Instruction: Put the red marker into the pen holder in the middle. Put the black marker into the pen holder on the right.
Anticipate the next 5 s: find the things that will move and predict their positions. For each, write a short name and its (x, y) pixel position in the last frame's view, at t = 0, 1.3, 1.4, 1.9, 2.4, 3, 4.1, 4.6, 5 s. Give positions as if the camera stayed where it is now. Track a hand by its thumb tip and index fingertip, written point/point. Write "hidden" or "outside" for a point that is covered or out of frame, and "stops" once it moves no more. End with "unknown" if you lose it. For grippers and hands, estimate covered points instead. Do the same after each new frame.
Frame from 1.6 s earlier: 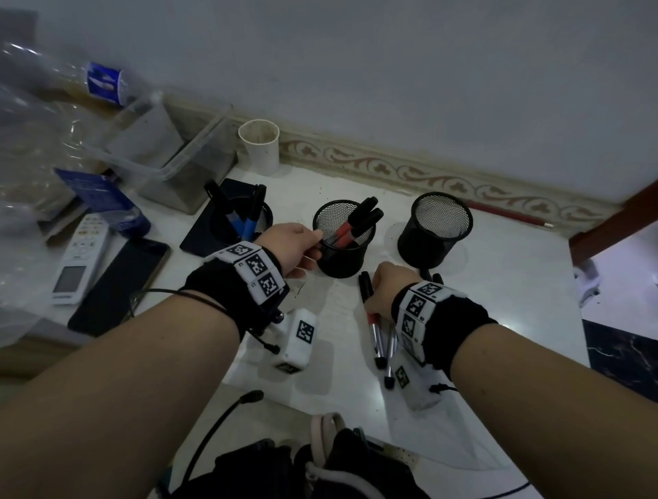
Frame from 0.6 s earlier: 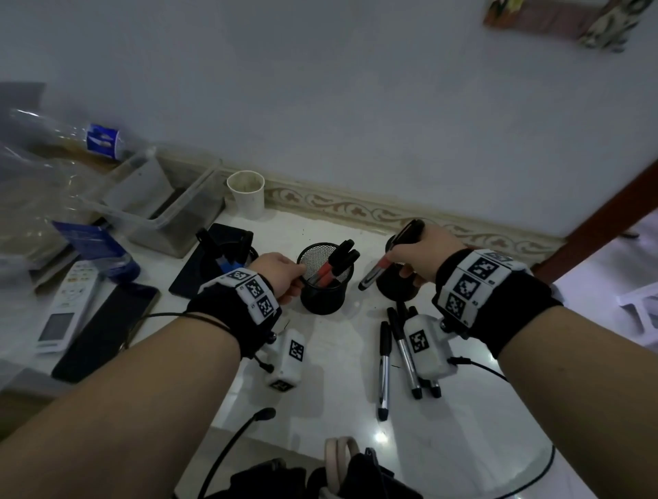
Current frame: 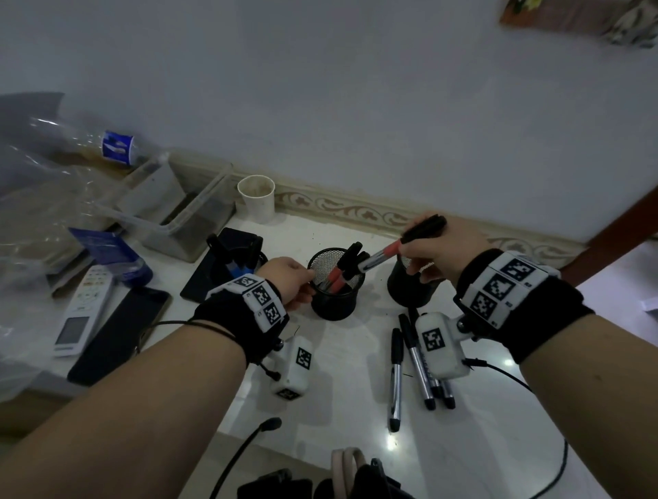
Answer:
red marker: (397, 246) (350, 236) stops
pair of black markers: (436, 365) (436, 365) (436, 365) (436, 365) (436, 365) (441, 357) (470, 328) (538, 272) (537, 234)
left hand: (313, 268)/(310, 278) (316, 270)/(313, 277) (315, 270)/(312, 276) (318, 268)/(317, 283) (332, 268)/(330, 300) (362, 306)/(362, 319) (379, 292)/(381, 303) (398, 254)/(396, 250) (404, 259)/(402, 240)
right hand: (400, 251)/(404, 237) (376, 251)/(377, 249) (382, 249)/(383, 248) (434, 228)/(435, 227) (460, 273)/(461, 276) (422, 337)/(437, 334) (452, 324)/(461, 325) (513, 269)/(522, 274) (514, 221)/(507, 232)

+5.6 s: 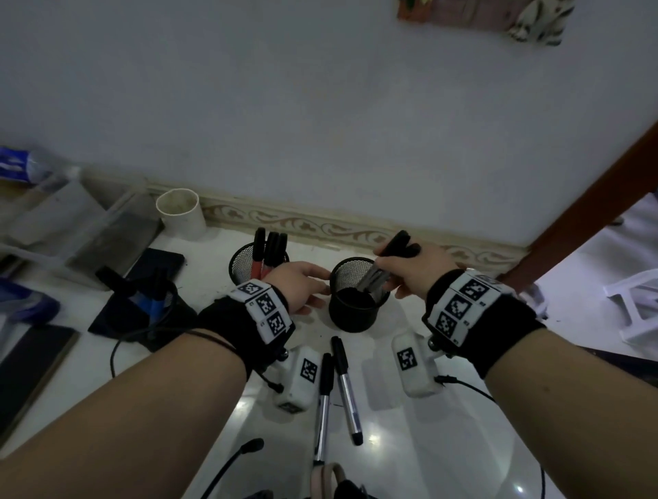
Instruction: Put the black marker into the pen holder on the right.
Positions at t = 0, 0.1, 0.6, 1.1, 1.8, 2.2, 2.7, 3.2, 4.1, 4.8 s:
pair of black markers: (386, 265) (384, 265) (379, 277) (364, 279) stops
pair of black markers: (335, 398) (335, 398) (335, 398) (335, 398) (335, 398) (333, 400) (321, 405) (316, 398) (375, 246) (370, 282)
left hand: (324, 284)/(334, 277) (321, 281)/(332, 275) (319, 279)/(330, 279) (310, 277)/(322, 279) (285, 297)/(292, 304) (266, 318)/(268, 325) (258, 324)/(259, 331) (248, 322)/(250, 330) (273, 274)/(275, 284) (291, 269)/(295, 276)
right hand: (375, 259)/(376, 256) (374, 254)/(377, 260) (379, 257)/(378, 259) (383, 257)/(384, 252) (373, 321)/(373, 324) (338, 377)/(351, 374) (295, 395)/(339, 386) (304, 399)/(320, 384) (368, 244)/(376, 237) (387, 271)/(392, 267)

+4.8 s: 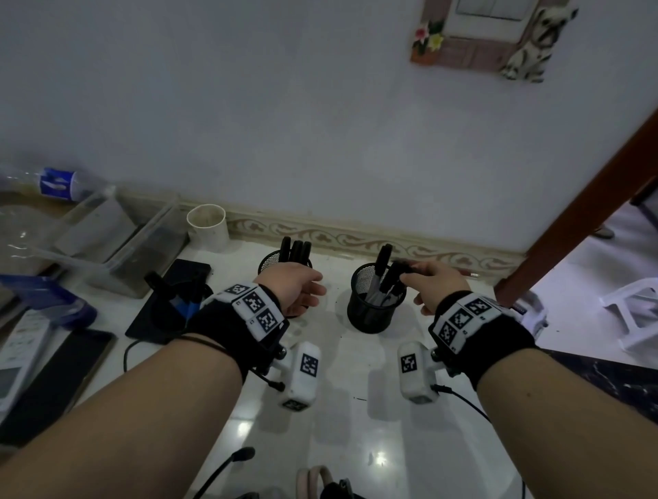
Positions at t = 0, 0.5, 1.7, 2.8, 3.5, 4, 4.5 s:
pair of black markers: (380, 279) (380, 279) (384, 280) (380, 285) (381, 280) (372, 270) (376, 245)
pair of black markers: (388, 283) (389, 284) (392, 284) (389, 288) (388, 285) (379, 274) (381, 248)
black mesh pen holder: (375, 298) (375, 298) (375, 298) (375, 298) (371, 298) (362, 287) (363, 260)
left hand: (317, 273)/(322, 279) (304, 267)/(307, 273) (372, 269)/(390, 254) (311, 246)/(321, 253) (286, 245)/(293, 248) (251, 250)/(255, 245) (256, 253)/(261, 248)
right hand: (402, 274)/(405, 270) (402, 286)/(406, 283) (408, 269)/(399, 260) (394, 252)/(393, 252) (399, 293)/(398, 293) (388, 289)/(380, 293) (383, 261)/(378, 267)

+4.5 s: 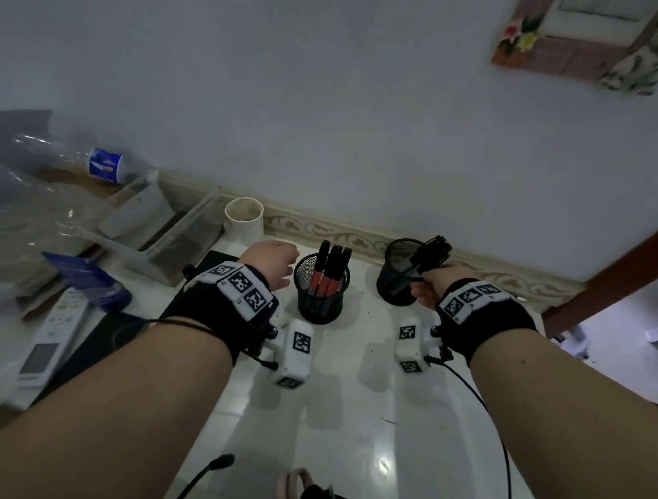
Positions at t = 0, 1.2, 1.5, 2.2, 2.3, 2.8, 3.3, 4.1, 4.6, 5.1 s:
red marker: (336, 276) (336, 276) (336, 276) (359, 245) (361, 242) stops
black mesh pen holder: (403, 272) (401, 257) stops
mesh pen holder with red markers: (321, 288) (321, 288) (314, 289) (339, 259) (341, 256) (345, 248) (348, 242) stops
mesh pen holder with blue markers: (218, 301) (218, 301) (218, 301) (218, 301) (218, 301) (218, 301) (218, 301) (204, 321) (263, 274) (285, 240)
left hand: (294, 255)/(299, 250) (273, 243)/(279, 243) (255, 236)/(262, 236) (249, 232)/(258, 229) (248, 231)/(257, 229) (231, 223)/(241, 221) (175, 226)/(182, 222) (159, 278)/(172, 279) (175, 260)/(193, 260) (184, 246)/(198, 249)
right hand: (424, 275)/(418, 281) (369, 284)/(371, 286) (337, 284)/(340, 290) (353, 260)/(348, 268) (352, 256)/(346, 262) (350, 249)/(345, 257) (313, 262)/(313, 263) (242, 293)/(245, 298) (292, 268)/(290, 271) (294, 244)/(290, 251)

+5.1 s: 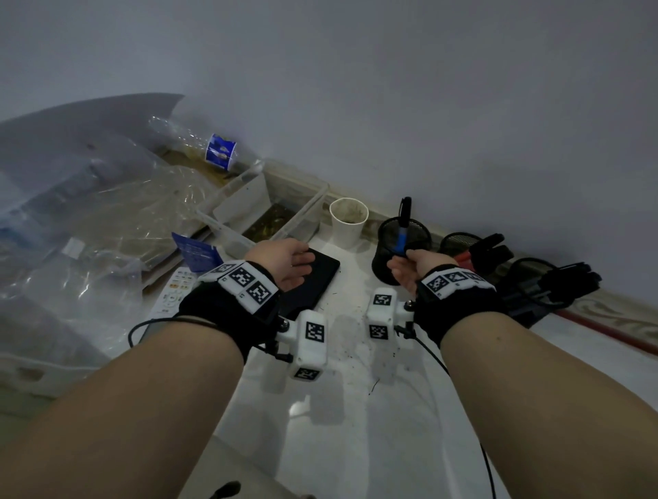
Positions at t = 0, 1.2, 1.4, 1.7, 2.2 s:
left hand: (303, 244)/(311, 248) (318, 219)/(324, 224) (320, 216)/(326, 221) (316, 214)/(324, 220) (320, 208)/(330, 213)
right hand: (403, 254)/(393, 261) (409, 210)/(389, 194) (416, 210)/(404, 195) (412, 214)/(397, 191) (440, 215)/(436, 213)

